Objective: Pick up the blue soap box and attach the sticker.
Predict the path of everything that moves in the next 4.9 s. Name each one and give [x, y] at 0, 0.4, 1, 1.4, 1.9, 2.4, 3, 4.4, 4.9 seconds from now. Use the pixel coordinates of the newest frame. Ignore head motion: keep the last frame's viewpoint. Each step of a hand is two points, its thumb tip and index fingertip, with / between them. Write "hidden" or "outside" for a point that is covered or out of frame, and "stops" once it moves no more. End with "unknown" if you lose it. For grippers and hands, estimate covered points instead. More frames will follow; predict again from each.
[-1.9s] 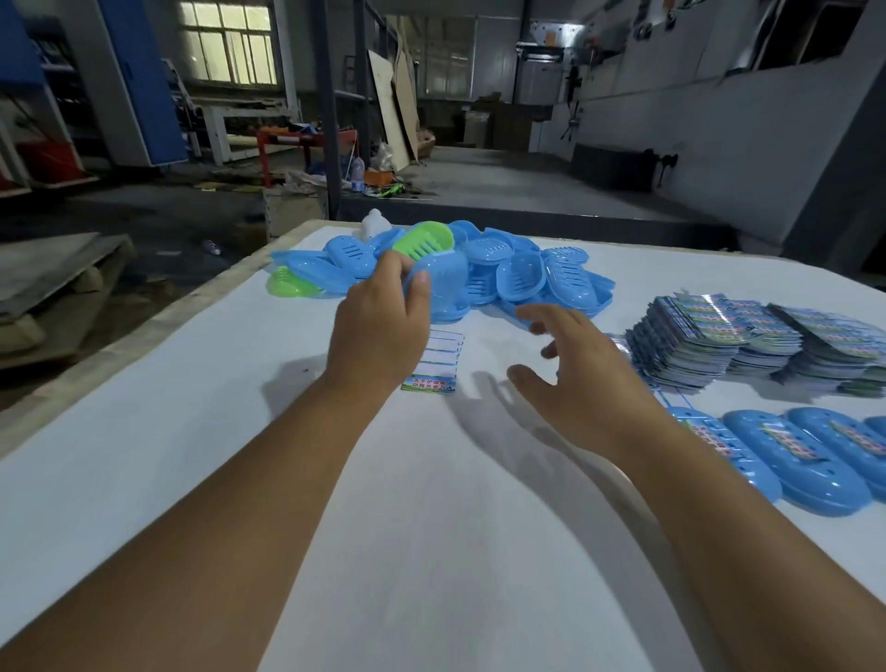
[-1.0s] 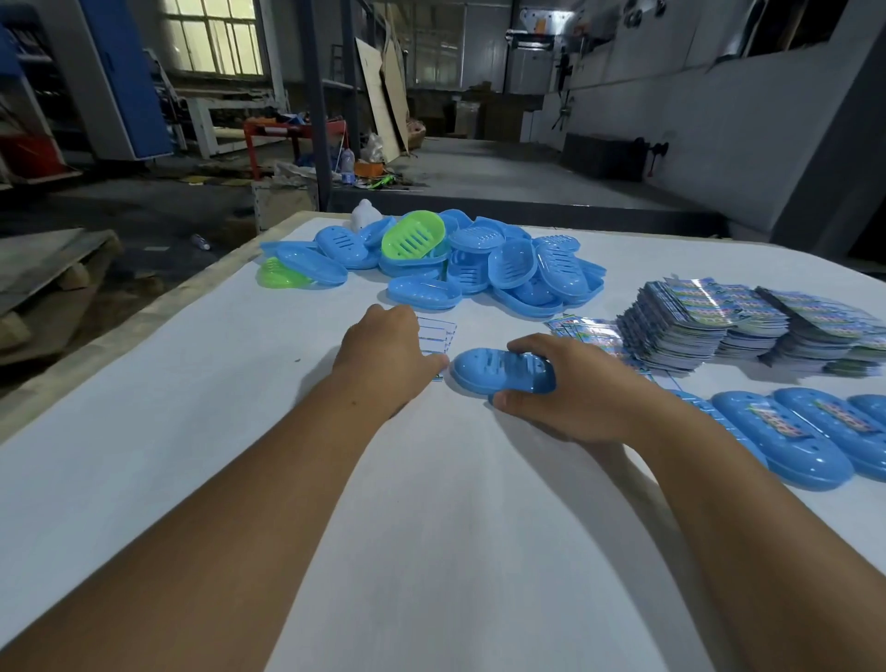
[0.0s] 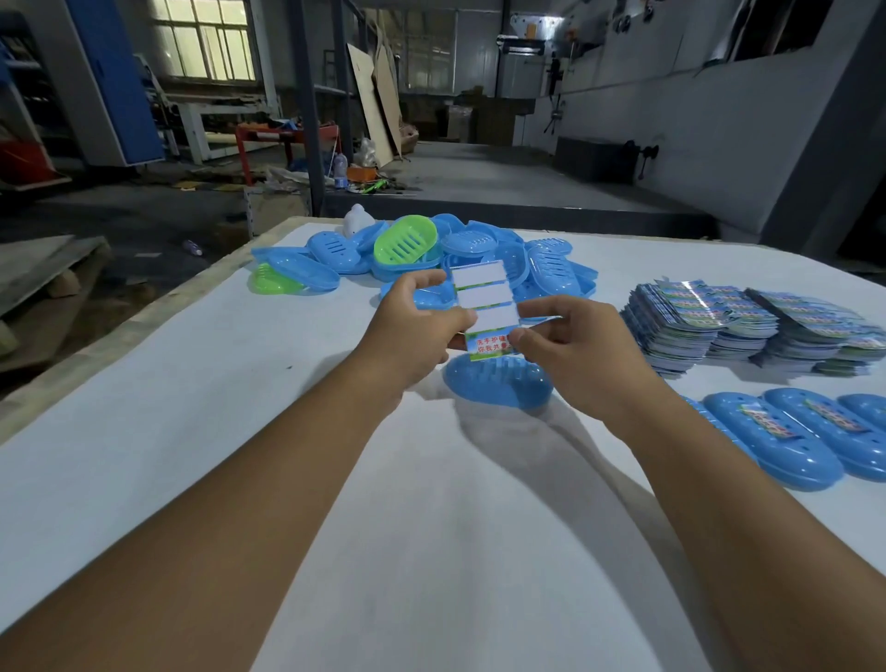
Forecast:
mostly empty white sticker sheet: [486, 308] [500, 300] [510, 307] [508, 308] [501, 307] [431, 328] hidden hidden [416, 334]
small colorful sticker: [493, 344] [503, 334] [502, 351] [512, 349] [524, 347] [527, 347] [512, 336] [509, 335] [499, 364]
left hand: [472, 314]/[450, 278] [475, 332]/[458, 283] [490, 344]/[483, 293] [495, 346]/[494, 305] [464, 331]/[467, 301] [394, 337]/[390, 311] [504, 330]/[500, 343] [493, 324]/[490, 337] [488, 357]/[484, 370]
right hand: [510, 327]/[516, 310] [523, 319]/[529, 304] [503, 344]/[514, 368] [517, 349]/[520, 370] [528, 341]/[537, 363] [541, 345]/[549, 365] [528, 335]/[534, 356] [530, 331]/[547, 358] [513, 354]/[534, 381]

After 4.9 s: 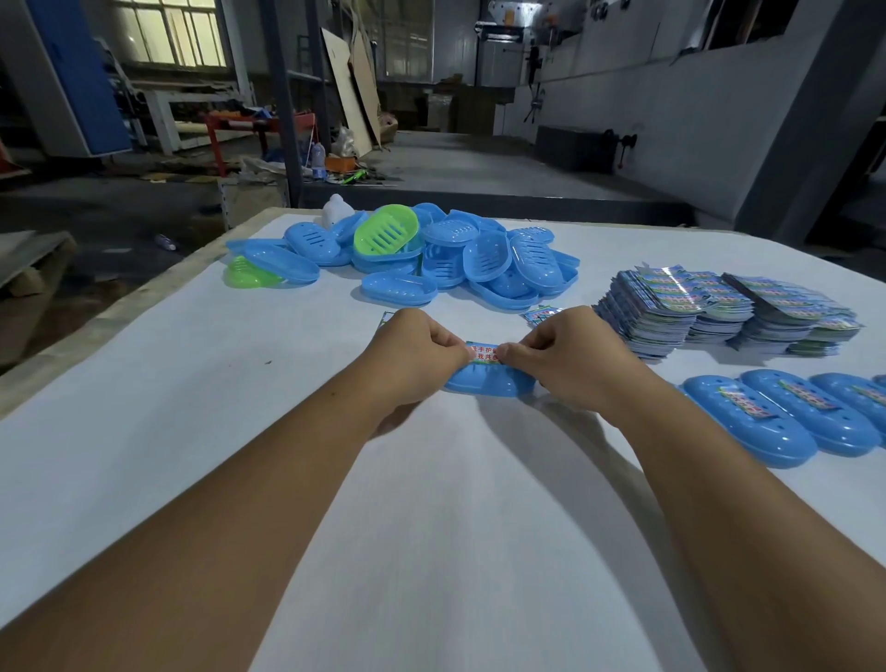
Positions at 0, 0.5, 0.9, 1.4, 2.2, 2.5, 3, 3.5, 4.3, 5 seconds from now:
blue soap box: [487, 374] [490, 377] [489, 381] [480, 369] [624, 436] [680, 435] hidden hidden [698, 415] [698, 415]
blue soap box: [397, 288] [397, 288] [397, 288] [397, 288] [397, 288] [397, 288] [397, 288] [395, 288] [479, 349] [498, 372]
left hand: [472, 347]/[468, 360] [475, 345]/[454, 363] [478, 341]/[453, 344] [453, 312]/[440, 332] [463, 328]/[443, 339] [464, 331]/[446, 340] [364, 289]/[382, 270] [380, 290]/[381, 287] [450, 302]/[466, 319] [499, 372]/[482, 345]
right hand: [497, 343]/[519, 369] [492, 347]/[523, 367] [488, 342]/[529, 352] [464, 361]/[462, 318] [557, 410]/[589, 396] [604, 402]/[598, 366] [535, 367]/[534, 353] [528, 359]/[526, 345] [473, 391]/[472, 311] [571, 353]/[580, 343]

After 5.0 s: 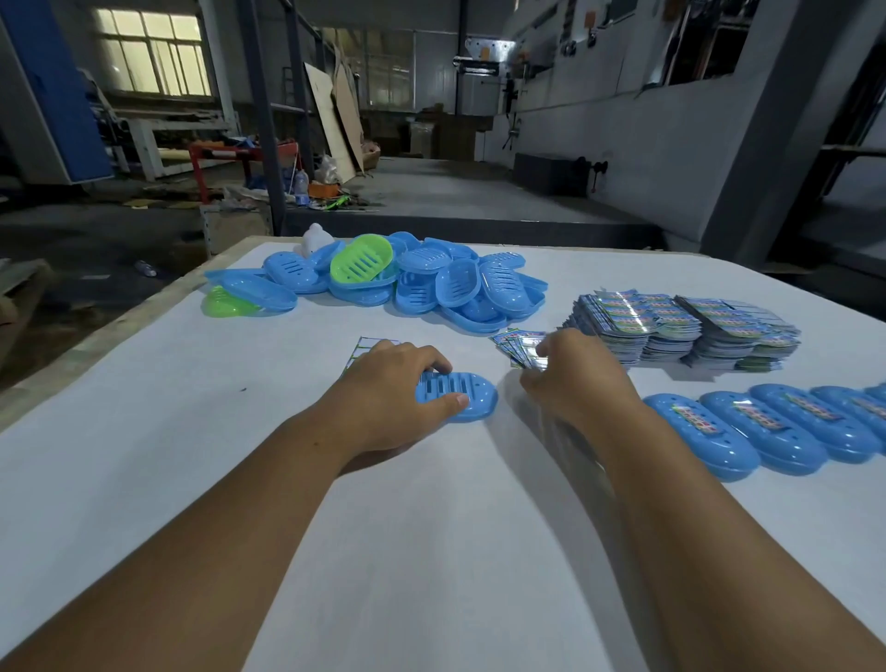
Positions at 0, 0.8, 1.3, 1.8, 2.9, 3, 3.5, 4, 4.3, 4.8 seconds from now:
blue soap box: [454, 395] [449, 395] [450, 395] [410, 403] stops
colorful sticker sheet: [530, 349] [523, 349] [519, 348] [415, 341] [461, 370] [463, 371] [472, 376] [472, 393] stops
small colorful sticker: hidden hidden hidden [410, 322] [454, 332] [456, 333] [457, 338] hidden hidden hidden
left hand: [465, 393]/[450, 368] [463, 385]/[448, 369] [457, 365]/[448, 367] [407, 331]/[404, 357] [423, 327]/[430, 349] [424, 329]/[431, 351] [438, 338]/[440, 361] [448, 351]/[457, 357] [449, 345]/[454, 353] [448, 341]/[451, 351]
right hand: [534, 374]/[544, 363] [554, 360]/[554, 366] [539, 370]/[534, 354] [418, 382]/[413, 361] [473, 326]/[477, 313] [473, 325]/[478, 311] [462, 335]/[472, 354] [460, 349]/[466, 371] [462, 346]/[468, 367] [467, 346]/[453, 361]

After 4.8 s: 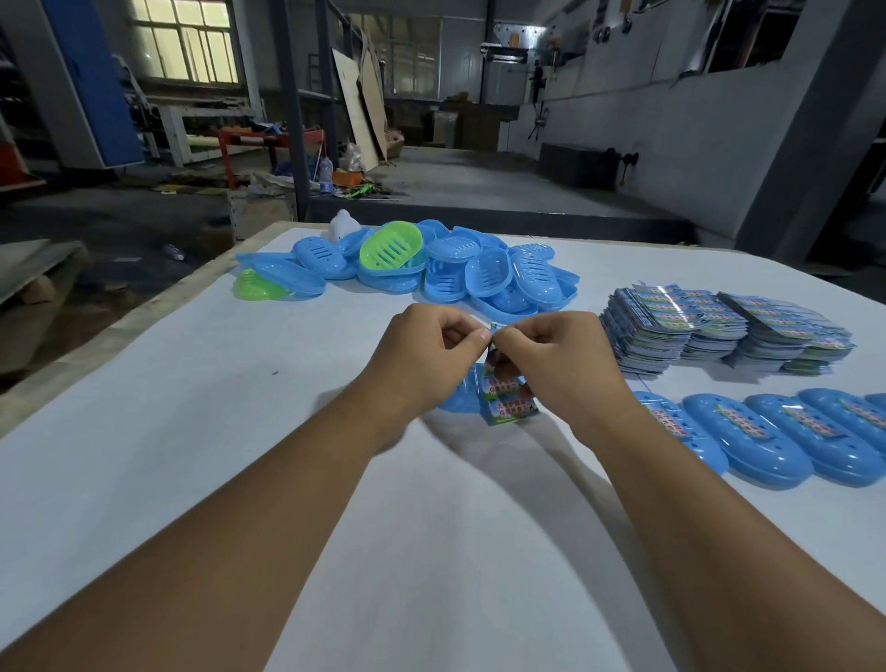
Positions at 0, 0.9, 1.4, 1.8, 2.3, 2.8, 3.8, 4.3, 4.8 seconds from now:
colorful sticker sheet: [505, 381] [509, 379] [512, 382] [512, 377] [483, 365] [459, 361] [431, 375] [388, 372] hidden
small colorful sticker: hidden hidden hidden hidden [494, 334] [495, 342] [496, 380] [503, 367] [497, 341]
left hand: [483, 331]/[486, 341] [483, 328]/[485, 335] [490, 333]/[490, 341] [484, 331]/[488, 339] [452, 316]/[449, 332] [443, 308]/[438, 320] [449, 324]/[447, 338] [376, 325]/[369, 329] [490, 337]/[490, 343]
right hand: [503, 337]/[489, 352] [499, 338]/[492, 363] [510, 346]/[505, 357] [495, 333]/[491, 357] [506, 342]/[504, 364] [513, 348]/[508, 361] [514, 383]/[523, 396] [516, 368]/[524, 388] [503, 343]/[515, 361]

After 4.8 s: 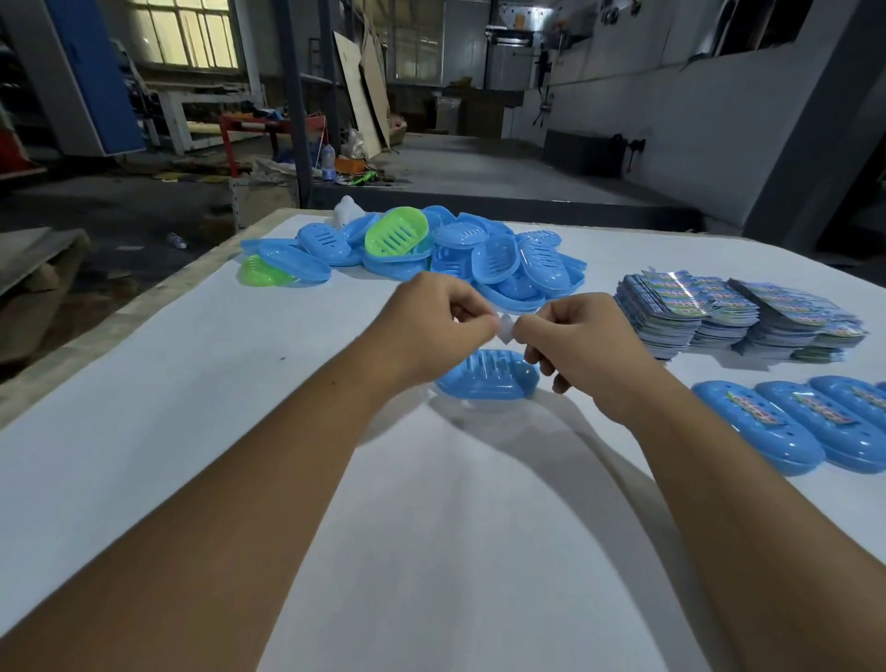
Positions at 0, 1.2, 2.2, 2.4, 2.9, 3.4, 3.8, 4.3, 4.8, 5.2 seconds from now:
blue soap box: [486, 374] [486, 374] [485, 377] [487, 377] [491, 380] [489, 377] [588, 432] [667, 433] [682, 420] [693, 410]
small colorful sticker: [505, 327] [497, 318] [486, 359] [485, 359] [487, 361] [496, 363] hidden hidden hidden hidden
left hand: [499, 323]/[498, 328] [492, 300]/[486, 313] [469, 349]/[459, 360] [468, 353]/[457, 362] [471, 352]/[451, 359] [478, 354]/[466, 344] [461, 340]/[454, 335] [459, 342]/[453, 346] [438, 335]/[434, 343] [390, 310]/[381, 313]
right hand: [512, 328]/[523, 347] [512, 321]/[513, 337] [499, 353]/[520, 376] [500, 354]/[518, 378] [495, 354]/[523, 378] [470, 379]/[463, 325] [534, 408]/[562, 390] [624, 396]/[603, 373] [526, 371]/[516, 364] [502, 378]/[498, 377]

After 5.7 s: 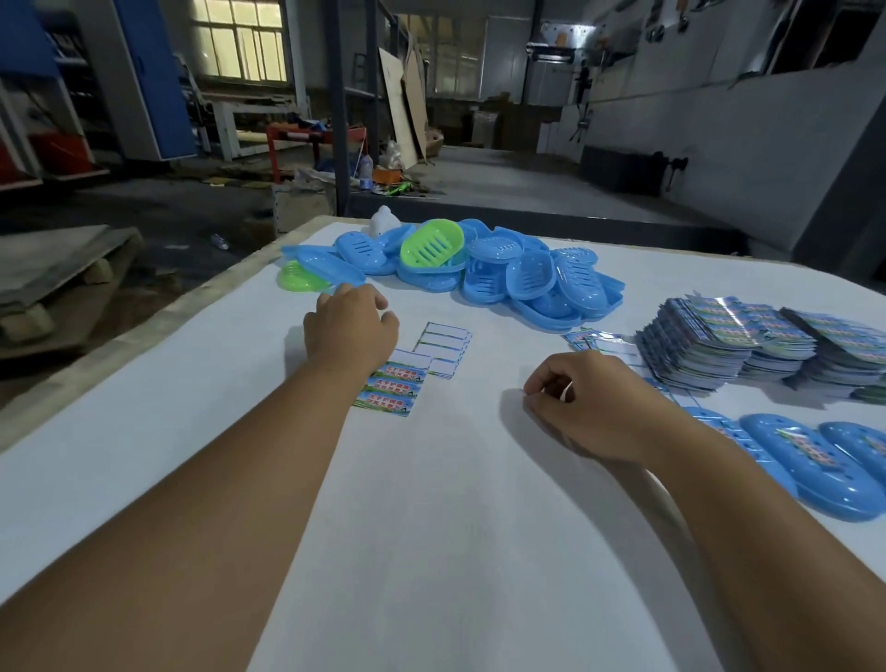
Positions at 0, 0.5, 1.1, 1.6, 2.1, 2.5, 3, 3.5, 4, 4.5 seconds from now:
blue soap box: [330, 267] [328, 257] [363, 251] [532, 328] [532, 382] [538, 383] [555, 394] stops
colorful sticker sheet: [393, 384] [393, 384] [393, 384] [395, 391] [396, 398] [399, 384] [440, 364] [511, 345] [513, 347] [519, 362]
left hand: [387, 307]/[377, 298] [359, 290]/[349, 270] [365, 248]/[363, 258] [472, 310]/[492, 322] [429, 369]/[408, 343] [421, 363]/[405, 334] [449, 325]/[440, 310] [477, 323]/[477, 299] [485, 327]/[481, 300] [502, 344]/[496, 317]
right hand: [530, 395]/[529, 398] [522, 394]/[522, 401] [518, 387]/[518, 383] [513, 355]/[527, 302] [512, 410]/[537, 374] [510, 401]/[535, 373] [515, 355]/[525, 334] [524, 339]/[530, 319] [524, 337]/[530, 318] [509, 342]/[525, 367]

